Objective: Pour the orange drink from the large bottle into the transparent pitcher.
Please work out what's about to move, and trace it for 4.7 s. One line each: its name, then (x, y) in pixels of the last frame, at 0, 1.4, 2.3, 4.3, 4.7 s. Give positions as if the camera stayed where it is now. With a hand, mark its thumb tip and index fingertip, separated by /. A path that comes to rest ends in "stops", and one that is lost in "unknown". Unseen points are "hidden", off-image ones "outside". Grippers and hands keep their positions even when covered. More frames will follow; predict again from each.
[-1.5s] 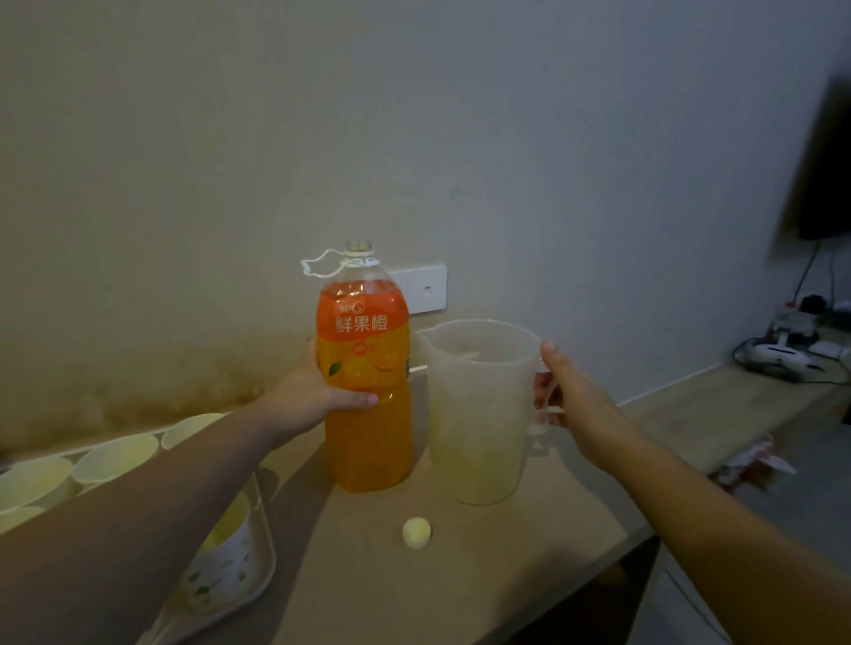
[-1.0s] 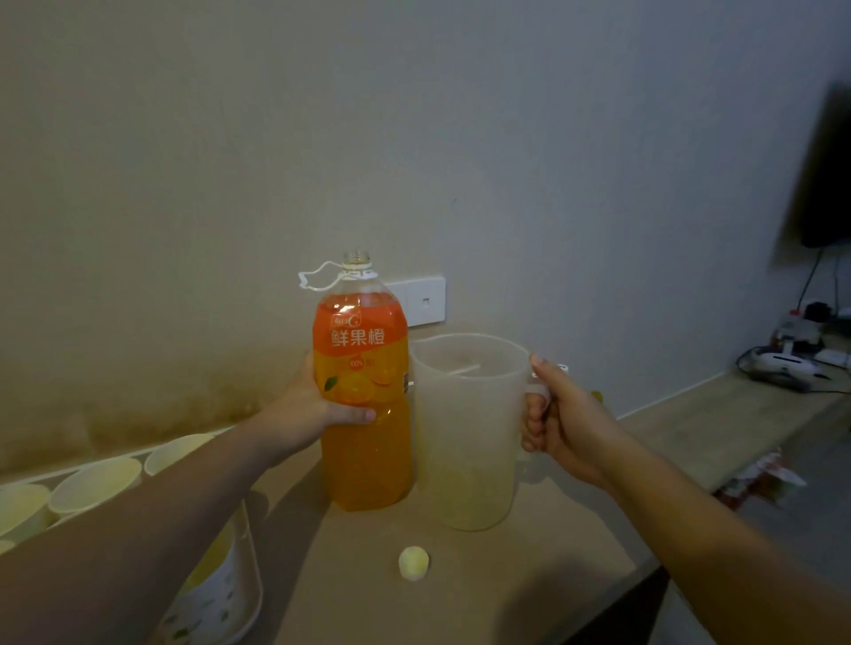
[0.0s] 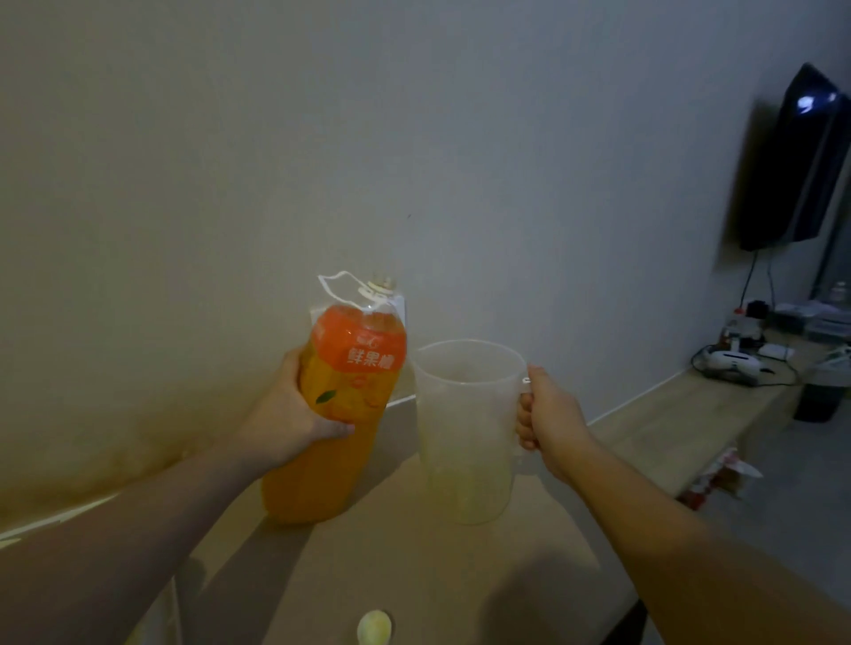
large orange drink bottle: (338, 406) (300, 369) (292, 372) (287, 357) (288, 356)
left hand: (358, 432)/(322, 348) (328, 405)/(319, 305) (328, 399)/(318, 305) (316, 386)/(322, 294) (317, 385)/(323, 294)

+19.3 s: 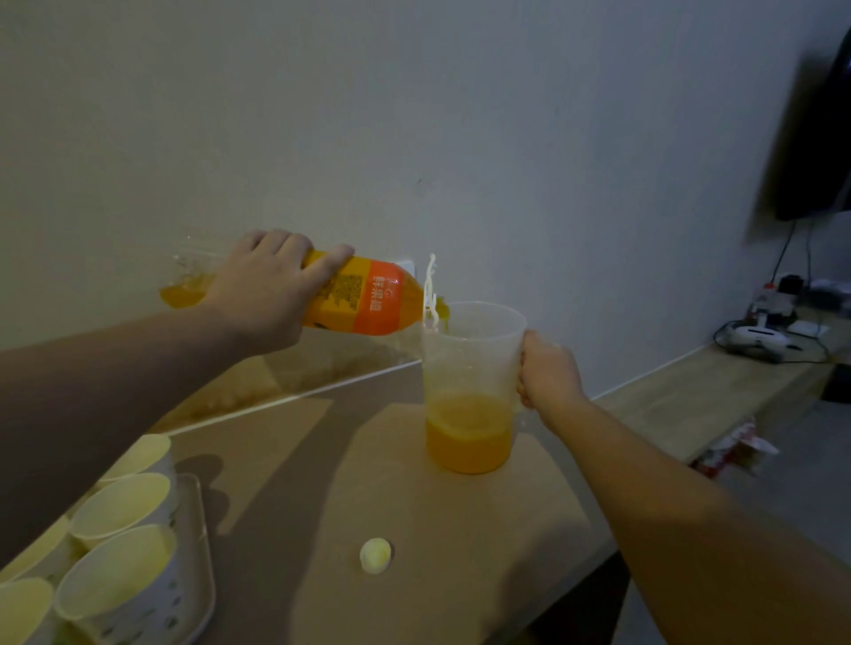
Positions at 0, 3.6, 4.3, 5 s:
large orange drink bottle: (300, 286) (340, 350) (322, 341) (319, 344)
transparent plastic pitcher: (472, 387) (472, 384) (445, 379) (429, 390)
left hand: (295, 323)/(337, 243) (356, 361)/(289, 312) (348, 351)/(292, 314) (294, 351)/(263, 302)
right hand: (530, 351)/(521, 360) (524, 344)/(519, 356) (496, 335)/(493, 356) (480, 335)/(484, 357)

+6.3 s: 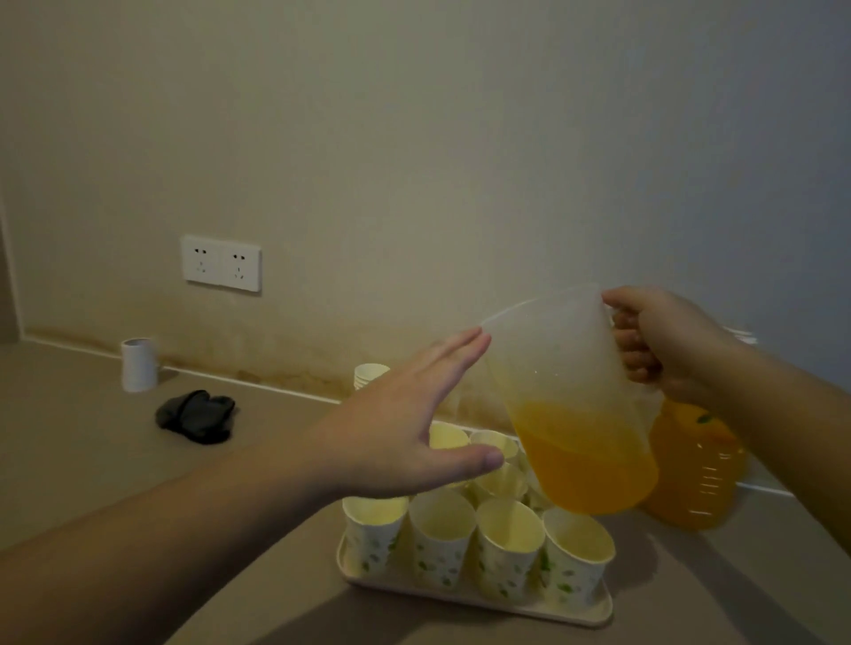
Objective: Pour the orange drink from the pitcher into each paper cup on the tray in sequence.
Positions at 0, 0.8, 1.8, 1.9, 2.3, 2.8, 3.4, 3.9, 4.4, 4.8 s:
transparent plastic pitcher: (572, 403) (552, 411) (527, 413) (527, 414) (527, 412) (526, 410) (535, 386) (537, 384) (543, 378) (545, 383)
white paper cup with green leaf print: hidden (393, 433) (393, 433) (393, 433) (394, 434) (387, 419) (405, 387) (412, 396) stops
left hand: (506, 455)/(497, 325) (506, 476)/(489, 353) (356, 433)/(363, 390) (353, 450)/(363, 401) (384, 473)/(395, 418) (395, 456)/(395, 407) (409, 425)/(409, 371) (412, 436)/(414, 386) (417, 436)/(418, 387) (422, 435)/(420, 383)
right hand: (604, 297)/(632, 323) (542, 320)/(565, 336) (522, 330)/(537, 339) (522, 329)/(537, 338) (520, 328)/(539, 337) (524, 327)/(542, 334) (526, 301)/(542, 308) (518, 297)/(534, 311) (517, 294)/(532, 307) (519, 301)/(533, 312)

